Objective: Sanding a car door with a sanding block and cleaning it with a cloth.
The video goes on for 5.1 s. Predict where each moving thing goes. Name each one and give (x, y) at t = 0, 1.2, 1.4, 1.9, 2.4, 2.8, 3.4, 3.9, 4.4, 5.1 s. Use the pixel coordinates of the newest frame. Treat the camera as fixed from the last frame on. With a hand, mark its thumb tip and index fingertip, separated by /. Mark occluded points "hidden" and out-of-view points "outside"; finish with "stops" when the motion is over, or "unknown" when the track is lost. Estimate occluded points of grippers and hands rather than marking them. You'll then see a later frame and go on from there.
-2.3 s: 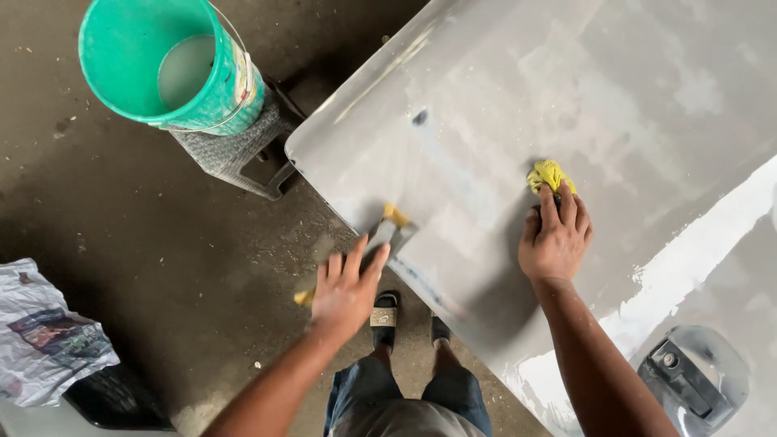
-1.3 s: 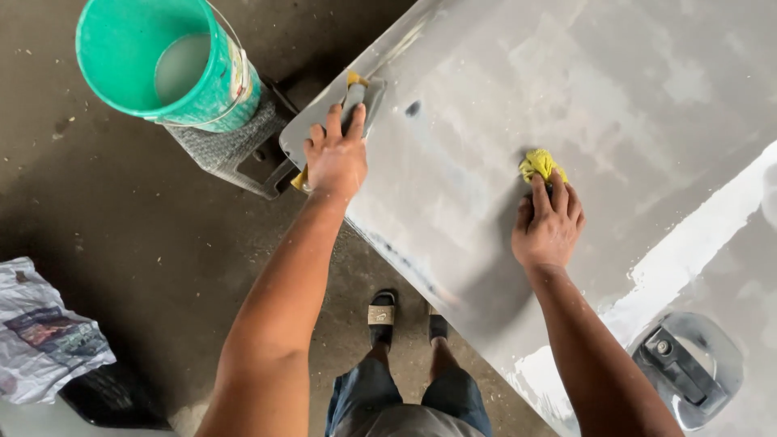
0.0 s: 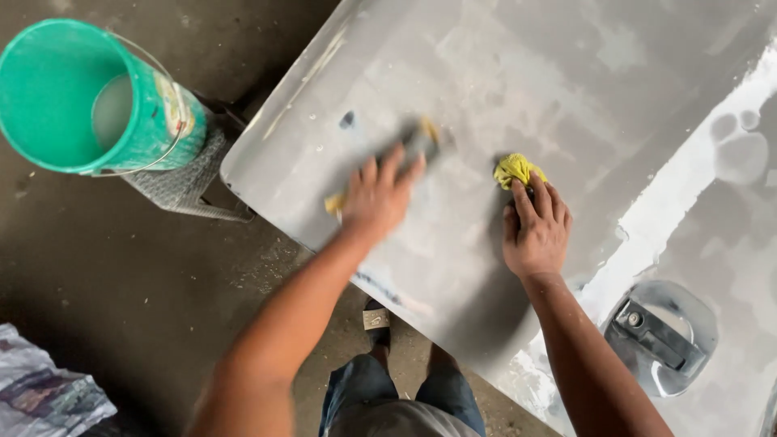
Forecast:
long yellow sanding block wrapped in gray sandpaper: (386, 169) (448, 298) (459, 288) (505, 215) (561, 108) (526, 269) (534, 228) (537, 90) (550, 160) (578, 166)
yellow cloth bunched with a dark pad: (517, 174) (564, 201) (614, 200) (619, 199) (643, 187) (641, 187) (641, 186) (645, 187) (644, 187) (657, 193)
left hand: (403, 191)/(420, 157) (453, 325)/(479, 292) (461, 312)/(489, 282) (518, 234)/(539, 205) (575, 125)/(593, 88) (530, 290)/(562, 265) (536, 253)/(570, 224) (550, 111)/(565, 77) (554, 185)/(586, 157) (582, 187)/(616, 159)
right hand: (510, 212)/(516, 182) (561, 235)/(566, 205) (592, 234)/(611, 206) (600, 234)/(617, 205) (621, 222)/(643, 192) (617, 226)/(643, 193) (619, 221)/(640, 192) (625, 221)/(643, 193) (624, 222)/(643, 193) (624, 224)/(658, 199)

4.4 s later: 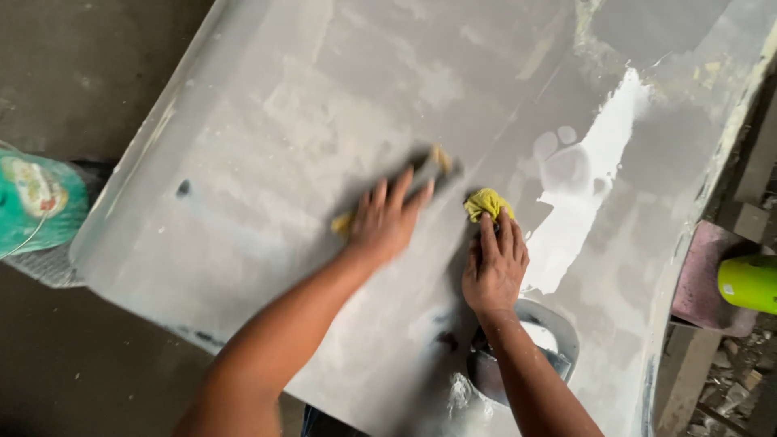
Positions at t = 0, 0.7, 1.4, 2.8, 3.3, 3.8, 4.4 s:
long yellow sanding block wrapped in gray sandpaper: (396, 193) (419, 196) (455, 173) (450, 176) (385, 267) (445, 158) (438, 115)
yellow cloth bunched with a dark pad: (487, 206) (502, 210) stops
left hand: (406, 217)/(429, 184) (430, 216)/(453, 183) (469, 188)/(485, 153) (467, 192)/(480, 159) (407, 279)/(421, 248) (456, 175)/(474, 140) (450, 140)/(467, 104)
right hand: (477, 246)/(486, 214) (479, 247)/(504, 216) stops

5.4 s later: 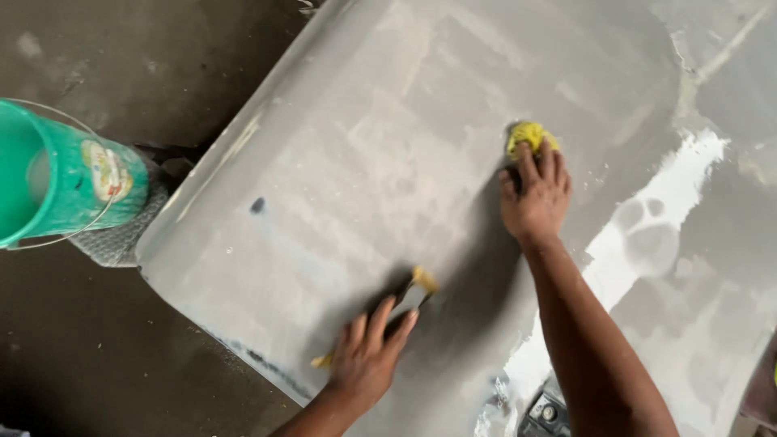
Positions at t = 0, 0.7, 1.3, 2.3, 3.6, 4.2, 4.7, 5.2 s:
long yellow sanding block wrapped in gray sandpaper: (376, 319) (369, 254) (347, 101) (332, 218) (310, 219) (329, 147) (357, 108) (297, 235)
yellow cloth bunched with a dark pad: (529, 140) (528, 234) (529, 235) (531, 234) stops
left hand: (392, 344)/(410, 312) (389, 270)/(399, 239) (364, 116)/(367, 76) (353, 233)/(357, 200) (329, 241)/(337, 204) (350, 170)/(359, 131) (380, 126)/(387, 87) (318, 253)/(322, 219)
right hand: (505, 175)/(525, 145) (506, 274)/(518, 247) (504, 278)/(517, 250) (507, 276)/(521, 248) stops

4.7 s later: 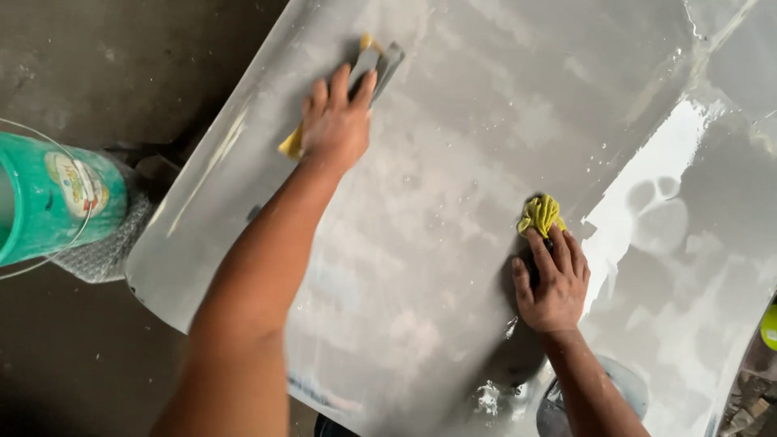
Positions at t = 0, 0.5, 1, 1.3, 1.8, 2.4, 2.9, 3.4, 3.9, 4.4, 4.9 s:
long yellow sanding block wrapped in gray sandpaper: (340, 100) (291, 245) (324, 168) (311, 273) (360, 246) (416, 221) (356, 376) outside (209, 321) (124, 409) (13, 382)
yellow cloth bunched with a dark pad: (540, 216) (542, 216) (542, 219) (544, 220) (544, 221) (536, 259) (525, 375) outside (405, 391) (126, 359) outside
left hand: (366, 117)/(370, 74) (316, 261)/(317, 225) (351, 183)/(356, 146) (337, 291)/(339, 258) (379, 263)/(391, 227) (435, 235)/(443, 197) (381, 381)/(375, 349) outside (230, 331)/(224, 294) (105, 402)/(103, 378) outside
right hand: (515, 264)/(528, 233) (518, 262)/(531, 229) (522, 265)/(533, 234) (522, 263)/(535, 232) (521, 264)/(533, 234) (524, 300)/(527, 272) (513, 421)/(517, 391) outside outside/(401, 404) (142, 357)/(125, 340) outside

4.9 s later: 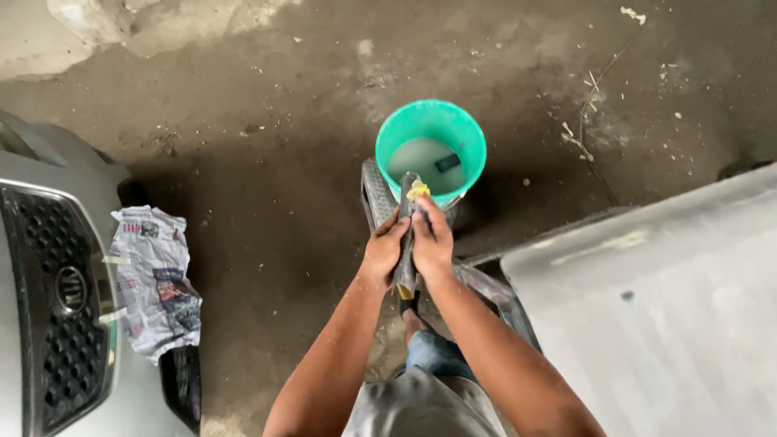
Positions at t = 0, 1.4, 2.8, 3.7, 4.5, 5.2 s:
long yellow sanding block wrapped in gray sandpaper: (407, 237) (391, 184) (400, 172) (385, 165) (384, 141) (536, 362)
yellow cloth bunched with a dark pad: (419, 194) hidden (415, 87) hidden (406, 128) outside
left hand: (407, 222)/(409, 207) (393, 159)/(393, 155) (400, 158)/(400, 162) (391, 137)/(387, 138) (400, 121)/(407, 126) (567, 369)/(572, 353)
right hand: (417, 216)/(418, 199) (407, 159)/(408, 162) (429, 101)/(428, 94) (407, 148)/(411, 148) (417, 131)/(417, 140) outside

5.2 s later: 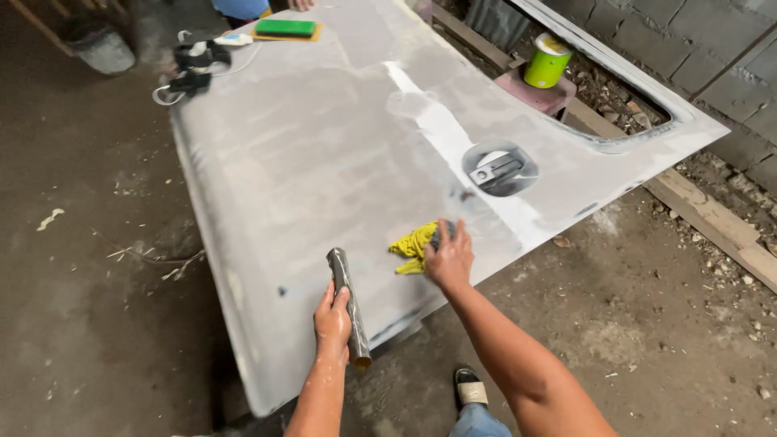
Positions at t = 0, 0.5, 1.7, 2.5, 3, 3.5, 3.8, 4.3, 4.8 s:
long yellow sanding block wrapped in gray sandpaper: (348, 308) (391, 251) (391, 151) (400, 154) (401, 156) (415, 162) (404, 136) (421, 143) (386, 97)
yellow cloth bunched with a dark pad: (420, 244) (438, 224) (403, 65) (404, 63) (393, 107) (444, 77) (438, 88) (457, 83) (457, 83)
left hand: (344, 288)/(338, 278) (407, 248)/(388, 232) (402, 151)/(388, 137) (411, 154)/(392, 144) (413, 155)/(394, 145) (426, 161)/(410, 148) (418, 136)/(405, 121) (435, 145)/(427, 129) (399, 96)/(389, 80)
right hand: (425, 246)/(443, 218) (450, 239)/(438, 219) (395, 81)/(391, 64) (404, 80)/(396, 60) (407, 122)/(389, 110) (439, 92)/(438, 76) (442, 103)/(431, 89) (456, 94)/(455, 81) (455, 95)/(453, 80)

